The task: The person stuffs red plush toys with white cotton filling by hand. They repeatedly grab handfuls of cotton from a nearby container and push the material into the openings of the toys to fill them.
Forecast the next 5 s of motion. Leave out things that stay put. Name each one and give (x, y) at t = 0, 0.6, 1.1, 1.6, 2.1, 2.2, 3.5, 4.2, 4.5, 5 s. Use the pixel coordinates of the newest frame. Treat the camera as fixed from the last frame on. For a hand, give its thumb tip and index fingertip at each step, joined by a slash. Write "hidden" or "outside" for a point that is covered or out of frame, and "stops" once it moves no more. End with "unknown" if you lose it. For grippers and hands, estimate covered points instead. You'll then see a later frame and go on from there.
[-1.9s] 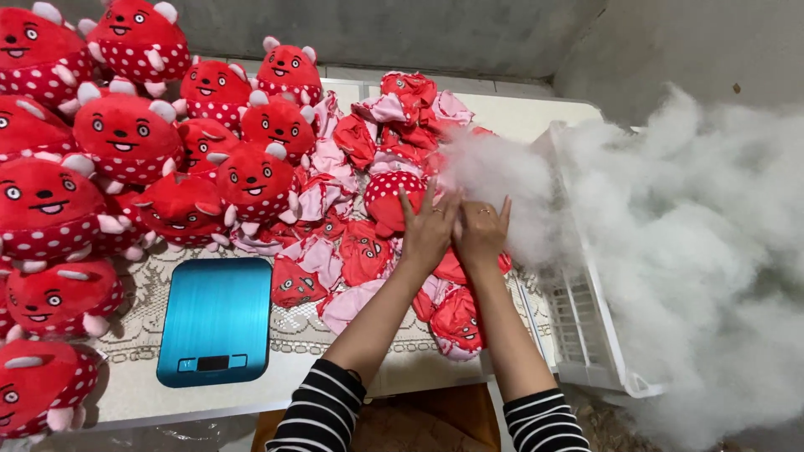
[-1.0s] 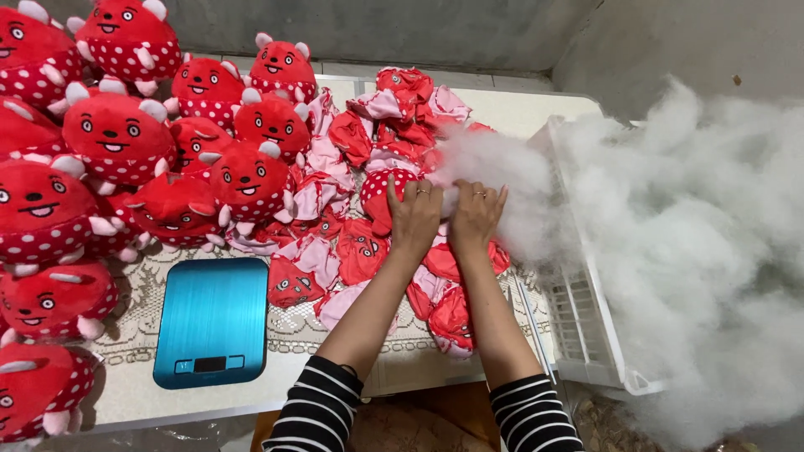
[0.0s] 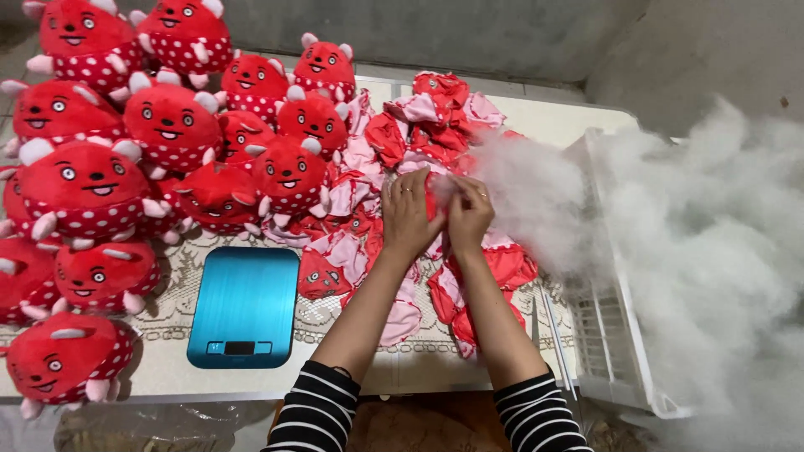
small tuft of white cotton: (442, 188) (414, 201) (419, 207) (423, 214) hidden hidden hidden hidden hidden hidden
left hand: (439, 209)/(427, 169) (408, 193)/(400, 168) (419, 200)/(416, 174) (416, 198)/(412, 174) (420, 202)/(417, 176) (421, 204)/(419, 179) (411, 216)/(410, 180) (412, 214)/(405, 181) (402, 217)/(403, 185) (412, 213)/(410, 182)
right hand: (457, 192)/(450, 175) (417, 205)/(416, 200) (425, 190)/(427, 172) (425, 224)/(421, 197) (424, 196)/(419, 172) (423, 183)/(419, 175) (420, 208)/(415, 186) (424, 197)/(413, 185) (422, 201)/(413, 189) (420, 207)/(413, 183)

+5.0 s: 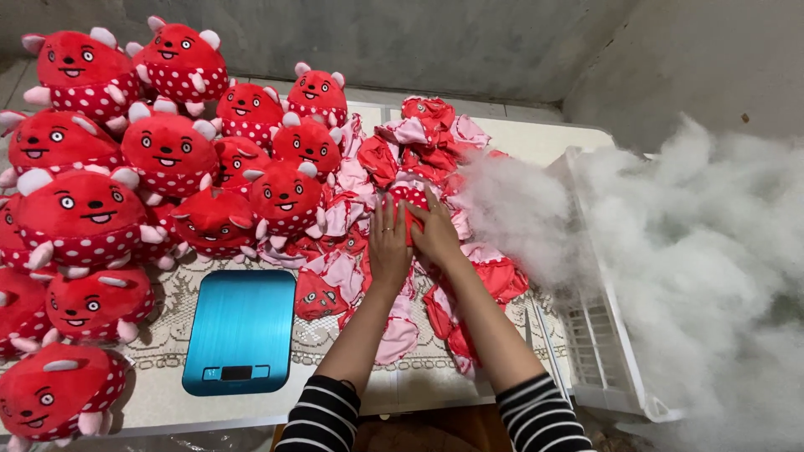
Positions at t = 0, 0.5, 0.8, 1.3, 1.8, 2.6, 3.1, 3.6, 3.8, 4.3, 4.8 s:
left hand: (404, 232)/(402, 201) (407, 231)/(401, 206) (413, 231)/(413, 211) (403, 231)/(404, 222) (404, 238)/(406, 221) (420, 233)/(413, 218) (403, 237)/(405, 215) (411, 234)/(411, 217) (416, 230)/(410, 213) (405, 230)/(411, 211) (402, 227)/(407, 203)
right hand: (412, 225)/(404, 202) (418, 228)/(406, 203) (416, 225)/(414, 218) (415, 229)/(413, 220) (421, 227)/(415, 217) (420, 228)/(418, 222) (410, 234)/(412, 217) (421, 227)/(415, 216) (419, 227)/(414, 215) (422, 227)/(413, 216) (417, 233)/(407, 203)

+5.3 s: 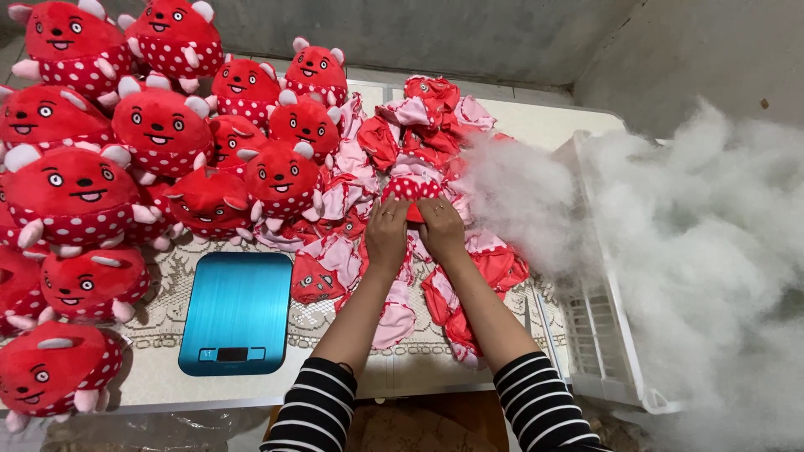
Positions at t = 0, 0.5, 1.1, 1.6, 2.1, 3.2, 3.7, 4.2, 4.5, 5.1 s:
left hand: (407, 213)/(408, 206) (405, 216)/(407, 189) (398, 222)/(403, 187) (393, 219)/(402, 190) (399, 217)/(401, 187) (398, 218)/(409, 190) (399, 216)/(407, 191) stops
right hand: (424, 217)/(416, 202) (406, 205)/(400, 165) (421, 219)/(399, 167) (416, 195)/(391, 168) (419, 220)/(404, 171) (434, 226)/(403, 173) (420, 187)/(407, 174) (431, 213)/(404, 172) (425, 193)/(414, 183) (422, 212)/(404, 174)

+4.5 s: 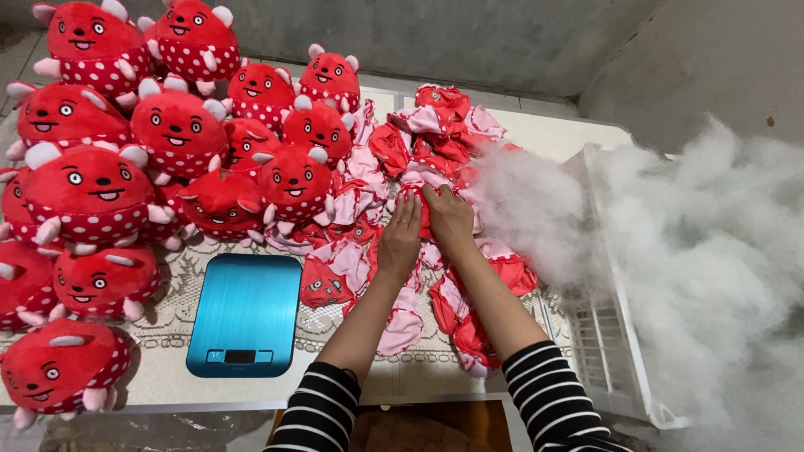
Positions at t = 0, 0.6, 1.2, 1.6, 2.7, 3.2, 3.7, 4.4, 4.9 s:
large clump of white cotton: (531, 211) (531, 211) (531, 211) (531, 211) (531, 211) (531, 211) (535, 210) (542, 222) (544, 227)
left hand: (410, 228)/(419, 199) (407, 227)/(414, 197) (420, 223)/(414, 193) (421, 221)/(415, 193) (409, 221)/(416, 213) (414, 222)/(417, 214) (437, 223)/(442, 203) (495, 223)/(499, 219) (485, 215)/(487, 212)
right hand: (436, 199)/(425, 189) (432, 218)/(416, 180) (434, 223)/(429, 179) (433, 225)/(430, 195) (427, 221)/(416, 205) (426, 219)/(417, 207) (472, 211)/(482, 180) (500, 244)/(513, 213) (510, 231)/(504, 224)

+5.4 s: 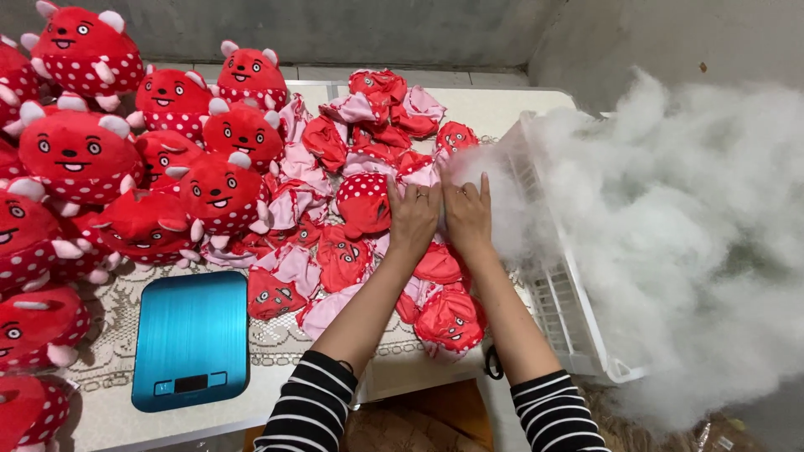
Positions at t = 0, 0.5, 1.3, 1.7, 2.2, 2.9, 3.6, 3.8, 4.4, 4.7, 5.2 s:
small tuft of white cotton: (441, 208) (440, 209) (423, 192) (414, 196) (386, 188) (375, 201) (371, 213) (365, 214) (369, 203) (362, 206) hidden
left hand: (432, 197)/(436, 185) (429, 200)/(428, 197) (412, 187)/(411, 189) (407, 200)/(409, 184) (375, 221)/(362, 177) (367, 202)/(360, 174) (364, 209)/(357, 178) stops
right hand: (449, 205)/(444, 171) (448, 197)/(446, 186) (461, 202)/(456, 183) (410, 225)/(394, 181) (397, 191)/(383, 175) (375, 197)/(365, 170) (378, 228)/(367, 191) (372, 221)/(364, 213) (370, 201)/(362, 175) (372, 226)/(358, 212) (369, 183)/(360, 171)

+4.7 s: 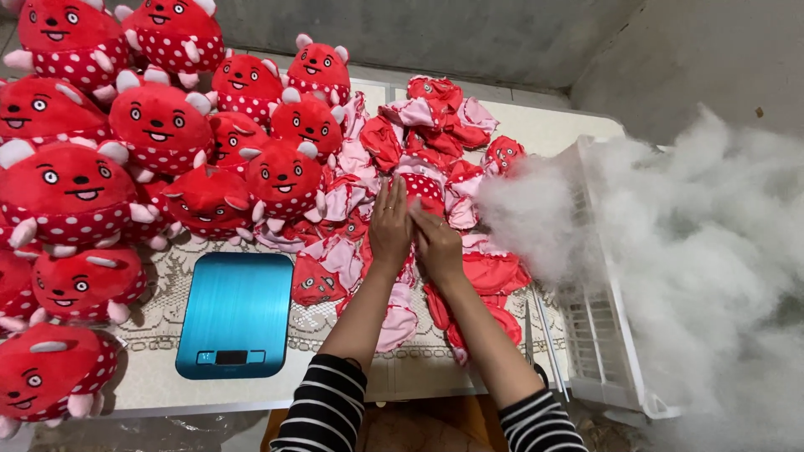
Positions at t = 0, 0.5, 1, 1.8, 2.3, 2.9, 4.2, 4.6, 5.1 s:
left hand: (409, 206)/(404, 180) (409, 208)/(409, 181) (416, 223)/(420, 179) (405, 211)/(416, 184) (406, 213)/(415, 184) (401, 219)/(407, 182) (403, 219)/(408, 189) (403, 215)/(410, 185) (402, 212)/(408, 188)
right hand: (419, 227)/(409, 213) (421, 185)/(414, 173) (434, 204)/(425, 173) (421, 194)/(412, 163) (430, 209)/(412, 168) (417, 196)/(410, 169) (409, 190)/(401, 178) (420, 222)/(415, 171) (411, 188)/(407, 179)

